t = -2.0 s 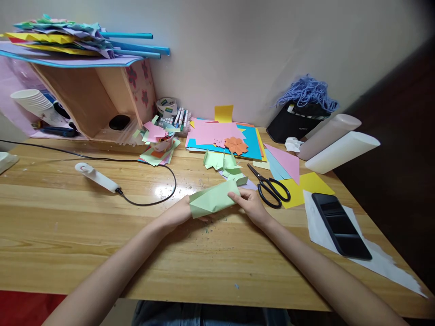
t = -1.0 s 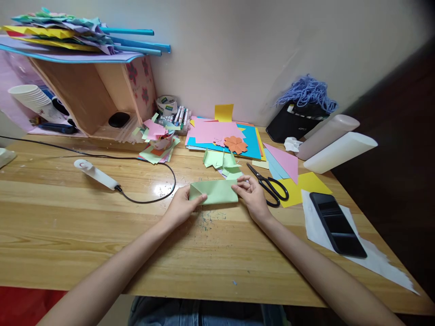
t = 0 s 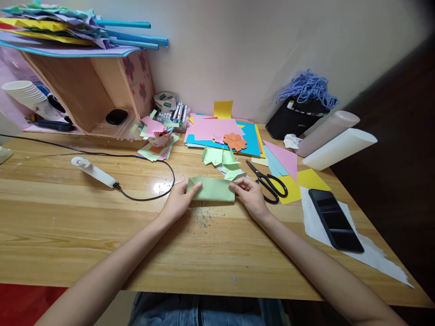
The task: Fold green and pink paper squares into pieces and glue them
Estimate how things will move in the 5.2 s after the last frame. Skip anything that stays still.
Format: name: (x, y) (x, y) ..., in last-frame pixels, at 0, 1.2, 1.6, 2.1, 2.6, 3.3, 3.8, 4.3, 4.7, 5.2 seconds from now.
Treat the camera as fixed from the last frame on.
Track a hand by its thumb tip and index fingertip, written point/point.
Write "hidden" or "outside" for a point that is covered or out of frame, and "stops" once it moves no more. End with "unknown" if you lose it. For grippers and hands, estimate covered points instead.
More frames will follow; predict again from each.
light green paper square: (211, 189) (211, 188) (212, 188) (212, 189) (211, 202) (210, 200) (215, 195) stops
left hand: (203, 184)/(201, 192) (197, 182)/(185, 192) (200, 183)/(184, 193) (201, 186)/(195, 192) (207, 196)/(203, 200) (204, 195)/(204, 199) (204, 192)/(203, 192) stops
right hand: (230, 185)/(234, 187) (231, 185)/(238, 184) (231, 185)/(238, 189) (230, 185)/(238, 188) (226, 192)/(233, 189) (225, 189)/(227, 182) (231, 184)/(235, 187) (232, 185)/(235, 183) stops

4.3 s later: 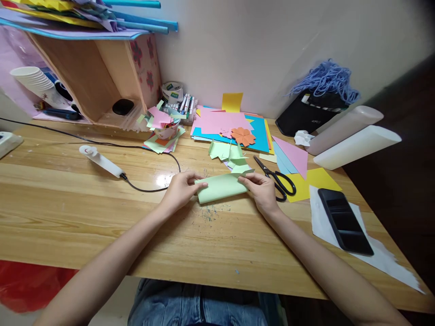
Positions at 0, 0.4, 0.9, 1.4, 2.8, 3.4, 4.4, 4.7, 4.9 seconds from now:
left hand: (207, 185)/(206, 181) (209, 185)/(207, 180) (209, 185)/(207, 182) (208, 184)/(206, 189) (212, 181)/(207, 192) (214, 183)/(210, 192) (215, 183)/(210, 196) stops
right hand: (239, 179)/(242, 178) (239, 180)/(242, 177) (238, 180)/(241, 178) (240, 178)/(242, 180) (219, 196)/(219, 199) (228, 188)/(226, 192) (235, 181)/(235, 196) (233, 182)/(234, 194) (238, 178)/(235, 192)

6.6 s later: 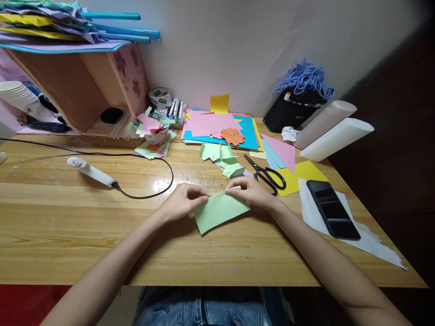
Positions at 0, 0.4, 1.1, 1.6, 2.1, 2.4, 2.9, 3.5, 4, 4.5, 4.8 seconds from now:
light green paper square: (220, 210) (212, 219) (211, 213) (212, 212) (214, 204) (215, 201) (219, 200) (226, 187) (213, 188) (211, 187) (209, 192)
left hand: (210, 199)/(210, 204) (214, 202)/(203, 215) (209, 197)/(210, 206) (211, 199)/(210, 208) (208, 195)/(208, 203) (208, 192)/(208, 201) (205, 193)/(205, 202) (196, 181)/(197, 179) (215, 204)/(211, 175) (213, 197)/(209, 175) (214, 198)/(211, 175)
right hand: (226, 191)/(226, 195) (223, 195)/(221, 200) (220, 191)/(221, 190) (218, 196)/(215, 197) (233, 178)/(232, 181) (228, 180)/(223, 183) (231, 180)/(228, 183) (242, 170)/(239, 173) (227, 178)/(219, 181) (217, 192)/(213, 182) (219, 192)/(213, 180)

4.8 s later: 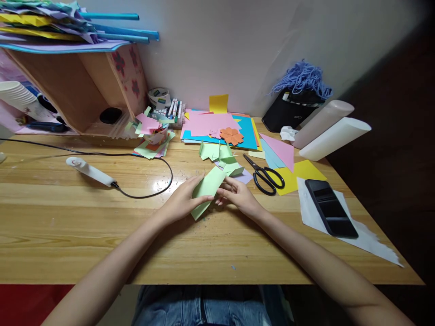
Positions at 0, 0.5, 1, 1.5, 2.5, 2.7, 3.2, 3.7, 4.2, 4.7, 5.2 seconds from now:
light green paper square: (208, 191) (210, 191) (209, 189) (206, 188) (211, 180) (213, 179) (211, 182) (211, 196) (209, 199) stops
left hand: (213, 197)/(210, 174) (217, 201)/(216, 176) (203, 187)/(211, 184) (197, 184)/(199, 178) (205, 188)/(208, 184) (196, 175)/(209, 177) (203, 181)/(200, 174) (208, 194)/(209, 193) (206, 191)/(205, 200) stops
right hand: (218, 191)/(211, 180) (217, 194)/(212, 181) (220, 188)/(217, 186) (232, 181)/(224, 169) (224, 188)/(229, 192) (225, 184)/(226, 189) (225, 183)/(224, 182) (223, 185)/(231, 184) (223, 184)/(225, 185) (222, 187)/(229, 186) (223, 187)/(230, 181)

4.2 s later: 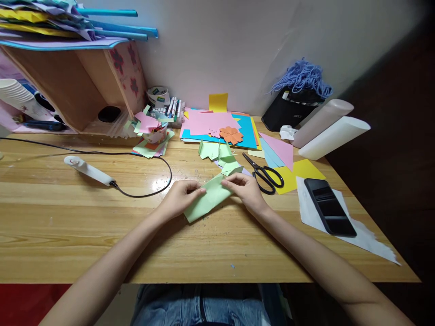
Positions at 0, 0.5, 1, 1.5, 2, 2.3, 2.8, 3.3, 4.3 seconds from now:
light green paper square: (208, 198) (209, 200) (209, 200) (209, 200) (209, 202) (210, 191) stops
left hand: (205, 191)/(204, 199) (207, 192)/(208, 198) (207, 192)/(206, 198) (207, 192)/(205, 199) (207, 193)/(196, 203) (203, 184)/(198, 197) (204, 184)/(197, 196) (205, 184)/(199, 196) (209, 188)/(207, 197)
right hand: (222, 183)/(224, 184) (221, 186)/(228, 185) (222, 186)/(229, 180) (221, 186)/(229, 182) (222, 185)/(227, 182) (212, 197)/(207, 189) (211, 192)/(211, 195) (221, 181)/(219, 193) (219, 183)/(219, 189)

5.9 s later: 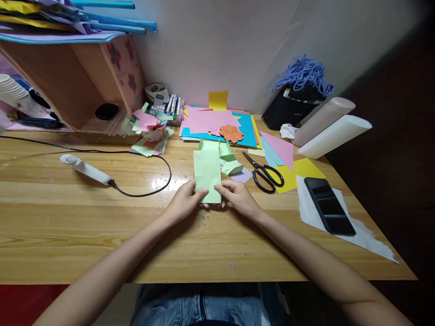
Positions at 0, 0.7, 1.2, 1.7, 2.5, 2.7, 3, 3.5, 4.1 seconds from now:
light green paper square: (207, 177) (210, 176) (214, 182) (222, 170) (224, 172) (229, 180) (224, 178) (211, 170) (212, 174)
left hand: (211, 190)/(211, 188) (207, 191)/(210, 188) (207, 196)/(214, 192) (212, 187)/(215, 189) (205, 181)/(206, 193) (211, 190)/(209, 200) (209, 192)/(207, 199) (202, 185)/(198, 194) (201, 185)/(198, 189)
right hand: (215, 187)/(219, 199) (216, 187)/(217, 197) (220, 187)/(220, 188) (223, 181)/(218, 188) (221, 183)/(220, 194) (215, 191)/(211, 200) (216, 190)/(218, 199) (230, 175)/(226, 177) (219, 183)/(217, 186)

